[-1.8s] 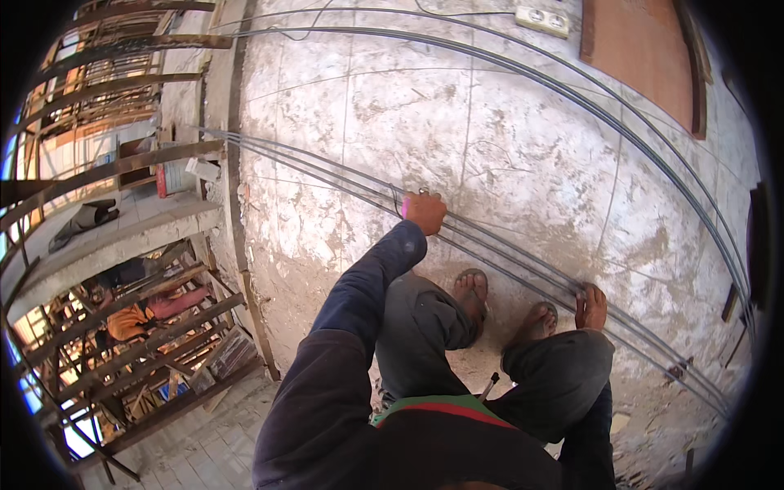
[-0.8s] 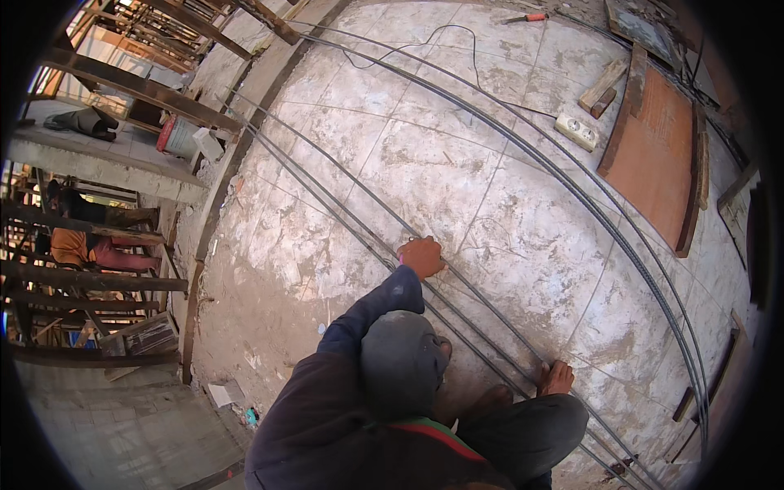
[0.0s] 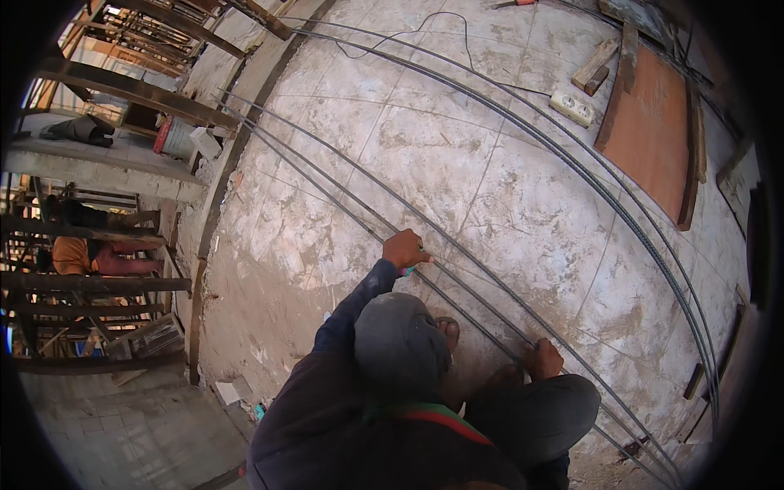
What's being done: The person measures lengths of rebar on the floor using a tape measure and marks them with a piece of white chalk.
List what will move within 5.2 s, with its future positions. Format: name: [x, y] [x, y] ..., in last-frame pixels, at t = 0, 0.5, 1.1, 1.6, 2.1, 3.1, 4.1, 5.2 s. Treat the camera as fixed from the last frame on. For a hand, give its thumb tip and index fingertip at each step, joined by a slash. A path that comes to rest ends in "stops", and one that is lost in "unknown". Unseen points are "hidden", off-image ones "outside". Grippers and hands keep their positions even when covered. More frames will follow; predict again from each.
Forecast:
pink and teal tape measure: [407, 269] [398, 267] [389, 264] [401, 273] [405, 272] [420, 279] hidden [428, 287]
long steel rebar: [475, 296] [482, 297] [501, 317] [456, 289] stops
long steel rebar: [466, 315] [466, 315] [466, 315] [458, 309] [462, 312] [467, 313] [455, 298] [469, 314]
left hand: [432, 263]/[417, 250] [430, 262]/[420, 245] [417, 256]/[411, 240] [400, 248]/[389, 253] [399, 248]/[398, 256] [414, 256]/[408, 263] [420, 271]/[416, 271] [423, 265]/[420, 272]
right hand: [528, 350]/[539, 350] [524, 348]/[532, 345] [522, 332]/[530, 331] [528, 350]/[531, 345] [515, 358]/[516, 352] [522, 365]/[529, 360] [504, 344]/[513, 338] [510, 352]/[512, 349]

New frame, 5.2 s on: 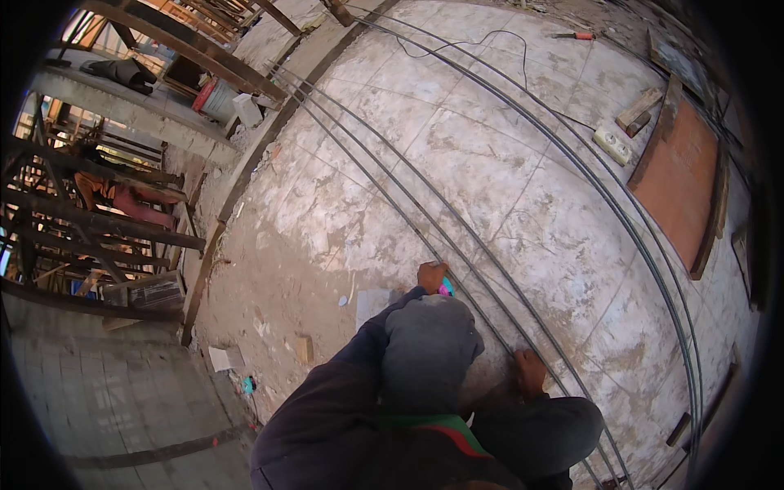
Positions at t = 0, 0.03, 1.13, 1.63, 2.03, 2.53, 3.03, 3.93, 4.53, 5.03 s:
pink and teal tape measure: [447, 287] [446, 287] hidden [435, 241] [438, 226] [437, 233] [436, 240] hidden hidden hidden
long steel rebar: [514, 288] [514, 288] [514, 288] [523, 296] [535, 312] [529, 313] [520, 300] [520, 327] [542, 331] [504, 288]
left hand: [447, 264]/[442, 271] [448, 264]/[443, 271] [444, 247]/[435, 235] [467, 249]/[472, 241] [470, 243]/[475, 236] [467, 245]/[469, 238] [475, 251]/[472, 243] [430, 254]/[431, 246] [445, 222]/[445, 218] [449, 230]/[451, 222]
right hand: [515, 364]/[518, 361] [515, 364]/[518, 361] [544, 369]/[553, 365] [549, 370]/[556, 376] [565, 370]/[580, 366] [563, 376]/[572, 385] [571, 381]/[576, 395] [555, 375]/[563, 383] [562, 377]/[567, 391] [558, 370]/[566, 383]

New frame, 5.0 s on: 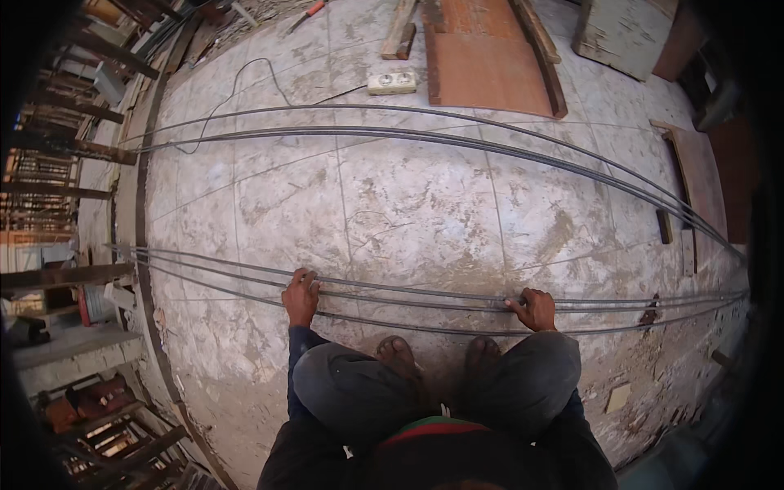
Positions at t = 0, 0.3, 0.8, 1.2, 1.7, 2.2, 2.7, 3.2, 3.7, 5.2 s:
pink and teal tape measure: hidden hidden [328, 309] [338, 303] [339, 304] [341, 298] [344, 306] [346, 306] [352, 294] [439, 292]
long steel rebar: [410, 290] [411, 283] [390, 287] [390, 287] [390, 287] [394, 281] [390, 244] [393, 260] [412, 263] [412, 263]
long steel rebar: [410, 303] [410, 303] [410, 303] [410, 303] [410, 303] [410, 303] [410, 303] [410, 303] [394, 292] [423, 299]
long steel rebar: [408, 327] [408, 327] [395, 314] [403, 311] [403, 311] [406, 307] [400, 305] [399, 306] [395, 298] [421, 309]
left hand: [338, 266]/[335, 258] [348, 267]/[344, 256] [312, 282]/[297, 287] [324, 283]/[324, 285] [327, 280]/[327, 281] [329, 278]/[330, 281] [331, 284]/[332, 287] [334, 283]/[339, 290] [336, 271]/[340, 276] [429, 271]/[433, 266]
right hand: [519, 316]/[536, 320] [520, 312]/[527, 308] [504, 310]/[512, 305] [498, 319]/[508, 312] [500, 314]/[510, 312] [490, 312]/[498, 303] [476, 271]/[485, 265] [468, 295]/[474, 284] [464, 312]/[471, 310] [440, 309]/[427, 281]

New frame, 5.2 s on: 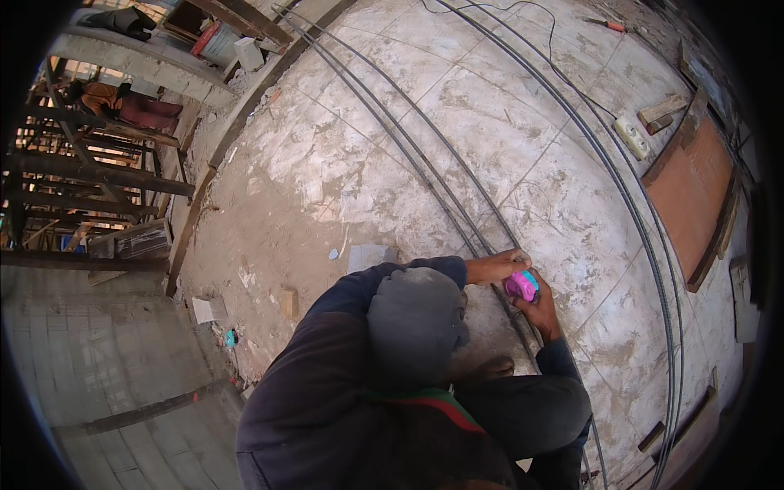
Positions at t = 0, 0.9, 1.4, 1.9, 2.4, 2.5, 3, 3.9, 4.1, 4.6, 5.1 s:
pink and teal tape measure: [522, 285] [526, 297] [520, 295] [536, 322] [544, 386] [549, 385] [520, 309] [554, 375] [554, 309] [489, 277] [504, 281]
small piece of white chalk: hidden [510, 266] [504, 265] [469, 197] hidden hidden hidden hidden hidden hidden hidden
left hand: [531, 263]/[530, 262] [519, 286]/[514, 275] [516, 283]/[508, 273] [490, 205]/[478, 207] [412, 114]/[411, 121] [430, 131]/[429, 137] [494, 238]/[494, 242] [420, 134]/[421, 131] [446, 153]/[447, 148] [395, 130]/[401, 131] [361, 88]/[362, 85]
right hand: [514, 300]/[521, 269] [545, 277]/[525, 278] [521, 290]/[523, 277] [522, 339]/[534, 305] [544, 413]/[549, 398] [542, 401]/[546, 387] [514, 308]/[515, 292] [547, 383]/[551, 363] [540, 314]/[541, 299] [478, 276]/[479, 267] [496, 293]/[500, 274]

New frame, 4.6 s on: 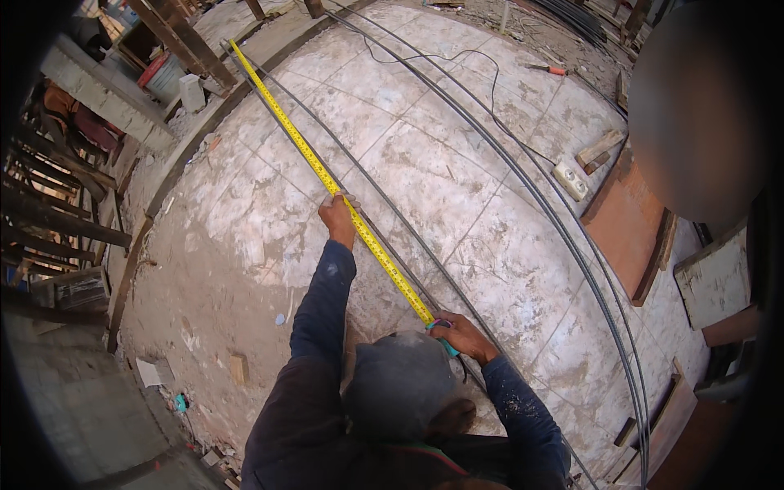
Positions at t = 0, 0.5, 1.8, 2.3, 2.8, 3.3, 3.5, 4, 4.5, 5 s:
pink and teal tape measure: [442, 333] [458, 336] [414, 285] [411, 284] [414, 288] [414, 290] [411, 294] [454, 341] [493, 374] [521, 409]
small piece of white chalk: hidden hidden hidden hidden hidden hidden hidden [338, 221] [350, 270] [373, 360]
left hand: [339, 191]/[345, 191] [304, 144]/[305, 140] [300, 143]/[296, 135] [297, 142]/[295, 134] [299, 148]/[294, 140] [299, 153]/[297, 145] [310, 164]/[308, 158] [352, 224]/[347, 215] [364, 250]/[361, 239] [456, 424]/[463, 390]
right hand: [432, 335]/[431, 325] [451, 347]/[451, 328] [402, 286]/[409, 274] [398, 284]/[405, 273] [401, 288]/[408, 276] [401, 291]/[408, 279] [399, 294]/[406, 280] [448, 350]/[453, 335] [486, 386]/[487, 367] [512, 427]/[516, 410]

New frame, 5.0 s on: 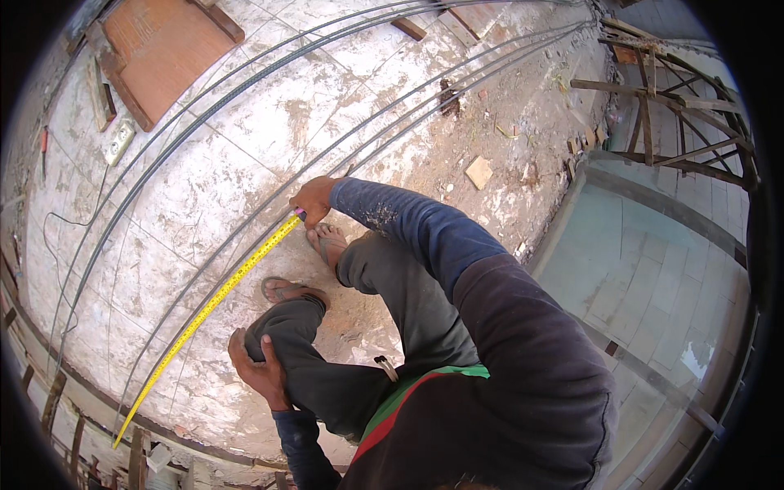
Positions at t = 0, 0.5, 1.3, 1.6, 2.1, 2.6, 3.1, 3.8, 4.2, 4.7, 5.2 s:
pink and teal tape measure: [300, 213] [367, 236] [579, 110] [608, 52] [614, 18] [625, 67] [632, 85] [622, 76] [639, 69] [635, 60] [624, 59]
small piece of white chalk: [249, 365] [321, 383] hidden hidden hidden hidden [605, 146] [612, 95] [611, 67] [609, 41] hidden
left hand: [269, 338]/[248, 331] [336, 377]/[318, 362] [522, 265]/[490, 265] [512, 198]/[477, 197] [539, 117]/[510, 115] [576, 115]/[555, 115] [612, 142]/[600, 143] [614, 93]/[607, 96] [606, 71]/[600, 73] [611, 40]/[606, 41] [626, 65]/[621, 67]
right hand: [313, 228]/[304, 213] [391, 252]/[378, 229] [596, 130]/[571, 113] [622, 68]/[599, 59] [632, 41]/[604, 25] [641, 85]/[614, 65] [643, 98]/[625, 84] [643, 84]/[631, 75] [647, 79]/[636, 71] [643, 69]/[632, 60] [633, 64]/[622, 57]

